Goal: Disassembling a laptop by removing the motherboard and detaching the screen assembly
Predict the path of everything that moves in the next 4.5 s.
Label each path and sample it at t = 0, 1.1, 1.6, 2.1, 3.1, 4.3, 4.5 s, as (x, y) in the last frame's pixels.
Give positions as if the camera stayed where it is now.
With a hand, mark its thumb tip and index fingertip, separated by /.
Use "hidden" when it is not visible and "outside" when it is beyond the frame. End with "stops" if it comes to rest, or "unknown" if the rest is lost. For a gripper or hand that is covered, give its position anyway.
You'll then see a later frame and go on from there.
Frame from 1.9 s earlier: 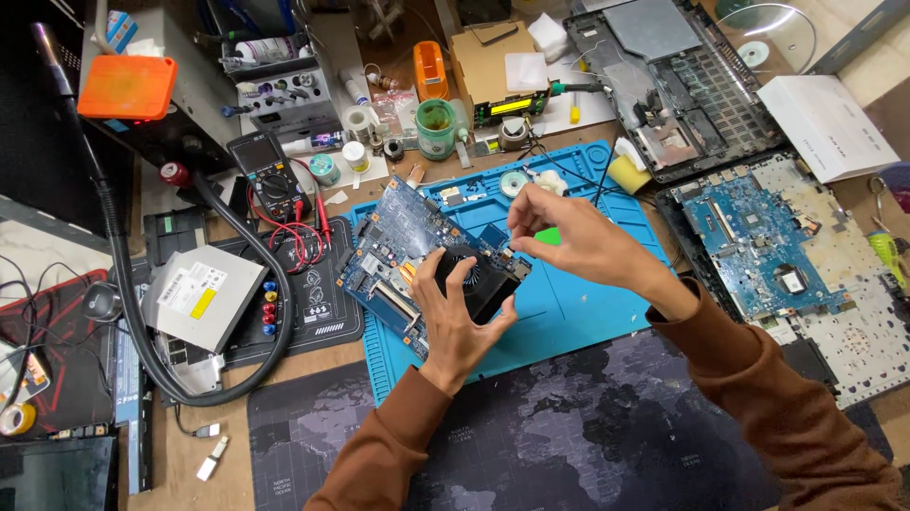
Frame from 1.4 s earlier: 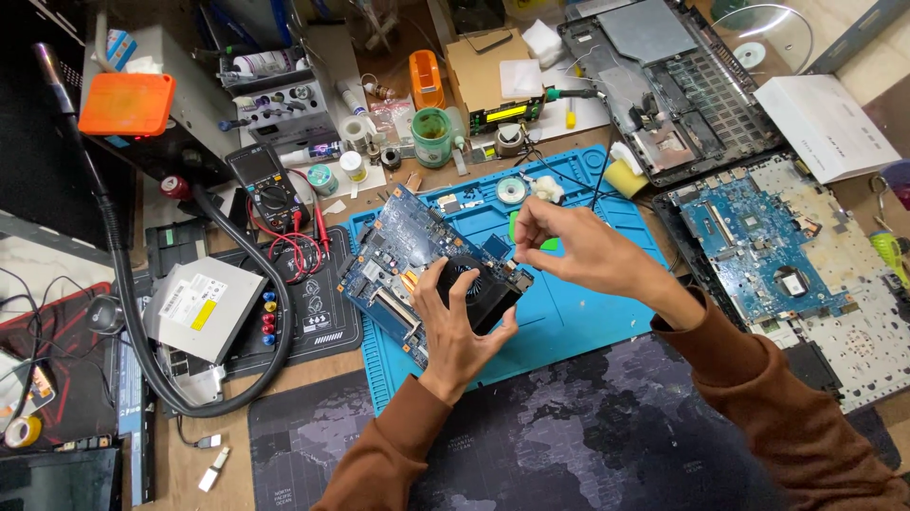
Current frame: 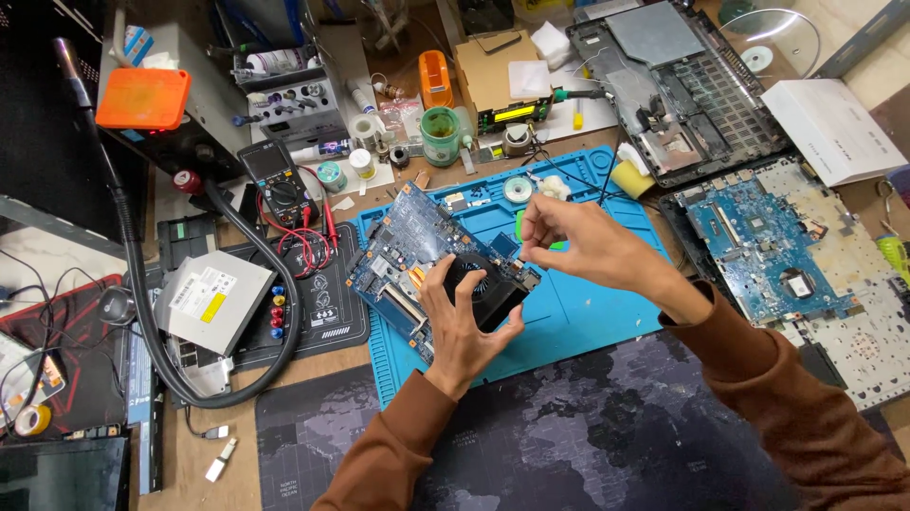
blue laptop motherboard with fan: (437, 273) (437, 273) (435, 273) (434, 273) (434, 271) (580, 299) (590, 304)
left hand: (515, 304)/(483, 271) (514, 306)/(481, 274) (515, 302)/(478, 273) (514, 301)/(475, 278) (505, 300)/(464, 262) (532, 221)/(506, 231) (529, 251)/(533, 261)
right hand: (528, 250)/(527, 242) (516, 255)/(522, 269) (513, 259)/(517, 273) (512, 257)/(510, 268) (509, 238)/(496, 247) (607, 236)/(605, 232) (606, 243)/(614, 245)

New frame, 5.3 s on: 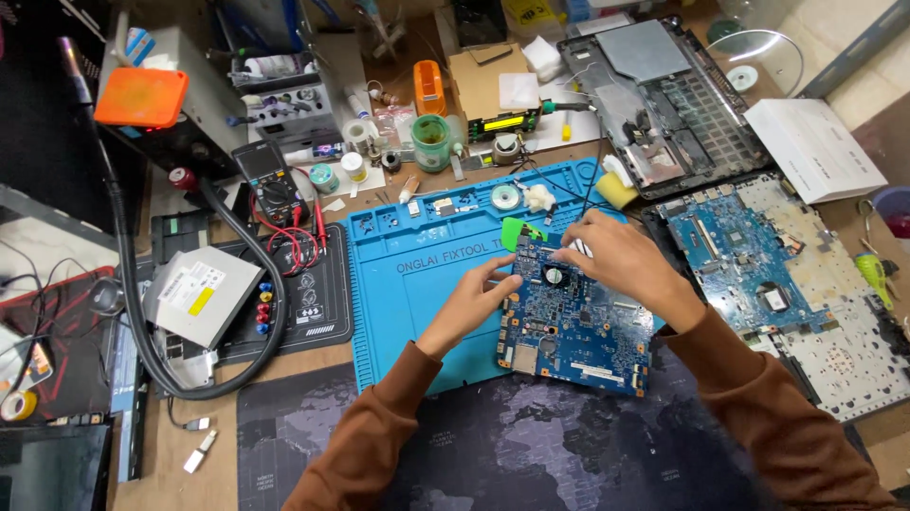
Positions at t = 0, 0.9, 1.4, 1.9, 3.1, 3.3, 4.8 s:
black laptop screen assembly: (54, 471) (54, 471) (54, 471) outside outside outside (375, 353)
left hand: (521, 277)/(515, 256) (254, 333)/(266, 320) (42, 477)/(46, 468) outside outside outside (375, 243)/(367, 234)
right hand: (558, 257)/(569, 253) (218, 307)/(261, 312) (69, 430)/(73, 425) outside/(96, 507) outside outside/(75, 505) (461, 403)/(463, 397)

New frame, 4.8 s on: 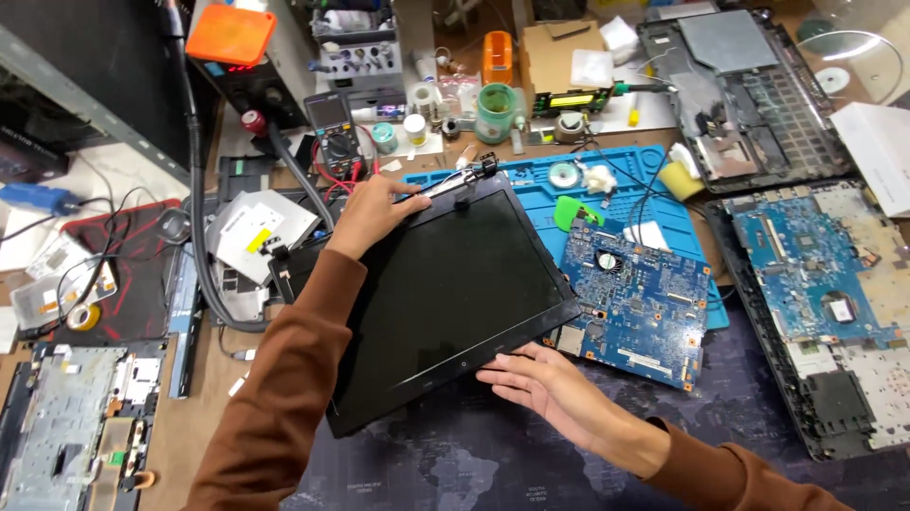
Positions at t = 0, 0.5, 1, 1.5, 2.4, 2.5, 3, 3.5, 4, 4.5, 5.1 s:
blue laptop motherboard with fan: (628, 304) (628, 304) (628, 304) (628, 304) (635, 309) (635, 309) (674, 307) (738, 288) (694, 265) (592, 232) (396, 227)
black laptop screen assembly: (427, 295) (451, 278) (466, 285) (460, 286) (473, 284) (475, 284) (465, 300) (452, 304) (448, 307) (446, 317) (446, 317)
laptop bottom case: hidden hidden hidden hidden hidden hidden (590, 353) (582, 354) (372, 382) stops
left hand: (428, 201)/(420, 194) (447, 186)/(442, 179) (471, 199)/(467, 195) (495, 202)/(485, 180) (536, 176)/(505, 197) (543, 180)/(509, 202) (553, 189)/(525, 207) (563, 204)/(527, 226) (553, 209)/(524, 232) (520, 257)/(536, 231) (350, 240)/(348, 245)
right hand: (500, 360)/(500, 357) (505, 359)/(499, 354) (508, 371)/(498, 365) (575, 326)/(549, 316) (623, 243)/(637, 246) (619, 244)/(638, 249) (662, 235)/(681, 245) (736, 221)/(765, 228) (715, 184)/(729, 205) (615, 147)/(619, 168) (437, 175)/(445, 169)

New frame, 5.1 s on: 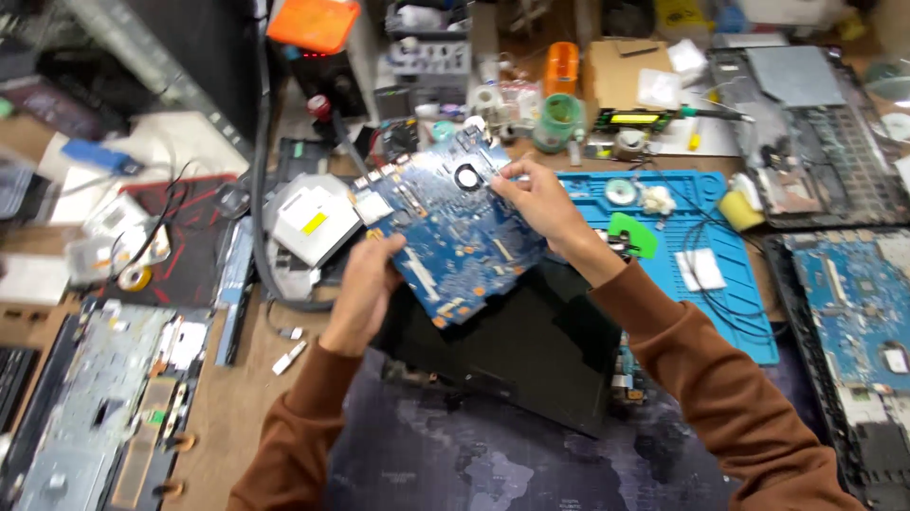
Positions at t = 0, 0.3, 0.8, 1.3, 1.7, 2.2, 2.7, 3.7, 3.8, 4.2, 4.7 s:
blue laptop motherboard with fan: (448, 227) (334, 235) (297, 238) (288, 239) stops
black laptop screen assembly: (505, 341) (505, 341) (505, 341) (505, 341) (505, 341) (507, 317) (506, 320) (516, 310) (516, 310) (545, 310) (570, 296)
left hand: (406, 235)/(403, 240) (303, 231)/(294, 224) (241, 219)/(225, 207) (257, 218)/(219, 197) (360, 252)/(350, 230) (400, 267)/(388, 243) (404, 264)/(393, 241) (418, 270)/(399, 243) (419, 271)/(400, 243) (444, 286)/(424, 256) (463, 279)/(443, 246)
right hand: (494, 181)/(501, 175) (390, 209)/(396, 197) (342, 234)/(360, 224) (345, 245)/(354, 217) (487, 251)/(476, 221) (618, 264)/(631, 230) (614, 277)/(627, 254) (619, 253)/(627, 245) (619, 249)/(628, 243) (639, 235)/(651, 236) (667, 227)/(672, 230)

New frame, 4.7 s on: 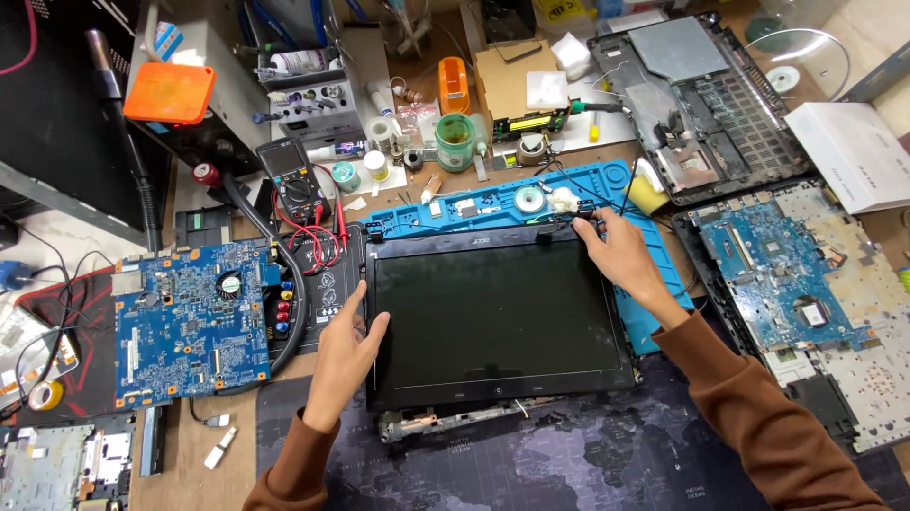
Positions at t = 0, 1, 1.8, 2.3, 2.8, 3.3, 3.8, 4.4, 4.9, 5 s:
black laptop screen assembly: (495, 315) (495, 319) (492, 313) (505, 311) (493, 340) (497, 355) (488, 305) (498, 188) (477, 139) (469, 134)
left hand: (386, 321)/(362, 288) (387, 292)/(374, 268) (468, 243)/(461, 226) (455, 235)/(456, 212) (429, 250)/(425, 233) (420, 285)/(433, 284) (396, 284)/(409, 273) (454, 303)/(422, 278) (532, 430)/(548, 420) (529, 432)/(540, 382)
right hand: (581, 223)/(589, 222) (572, 239)/(597, 214) (591, 266)/(586, 247) (598, 233)/(586, 216) (587, 235)/(580, 221) (564, 236)/(551, 215) (648, 192)/(577, 187) (570, 177)/(564, 140) (588, 118)/(601, 66) (589, 112)/(606, 59)

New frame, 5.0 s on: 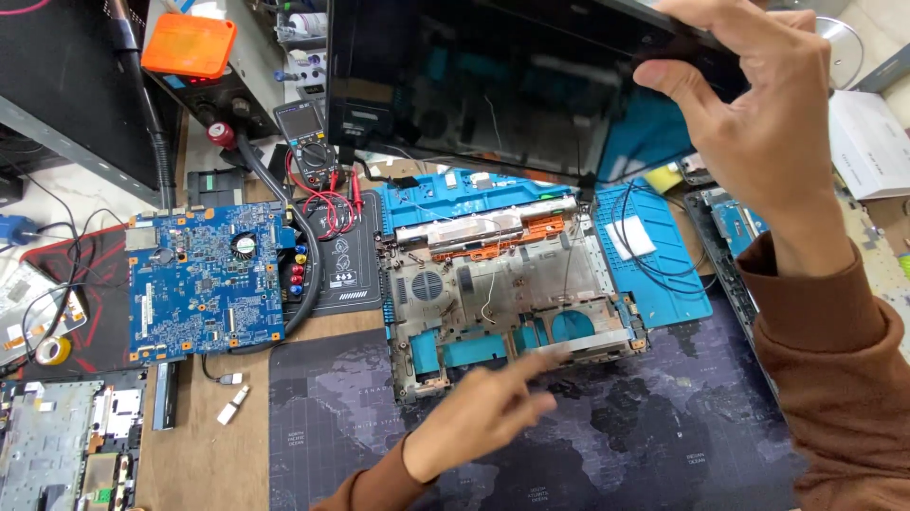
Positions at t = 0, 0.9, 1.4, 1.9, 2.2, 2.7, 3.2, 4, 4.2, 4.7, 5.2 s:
black laptop screen assembly: (512, 82) (512, 130) (512, 154) (484, 157) (480, 150) (467, 140) (466, 135) stops
left hand: (545, 389)/(556, 344) (488, 324)/(534, 354) (377, 277)/(384, 280) (373, 227)/(380, 214) (371, 223)/(379, 215) (372, 225)/(379, 213) (373, 225)/(372, 235) (381, 228)/(373, 227) (381, 230)/(369, 213) (381, 229)/(365, 209) (384, 225)/(375, 226)

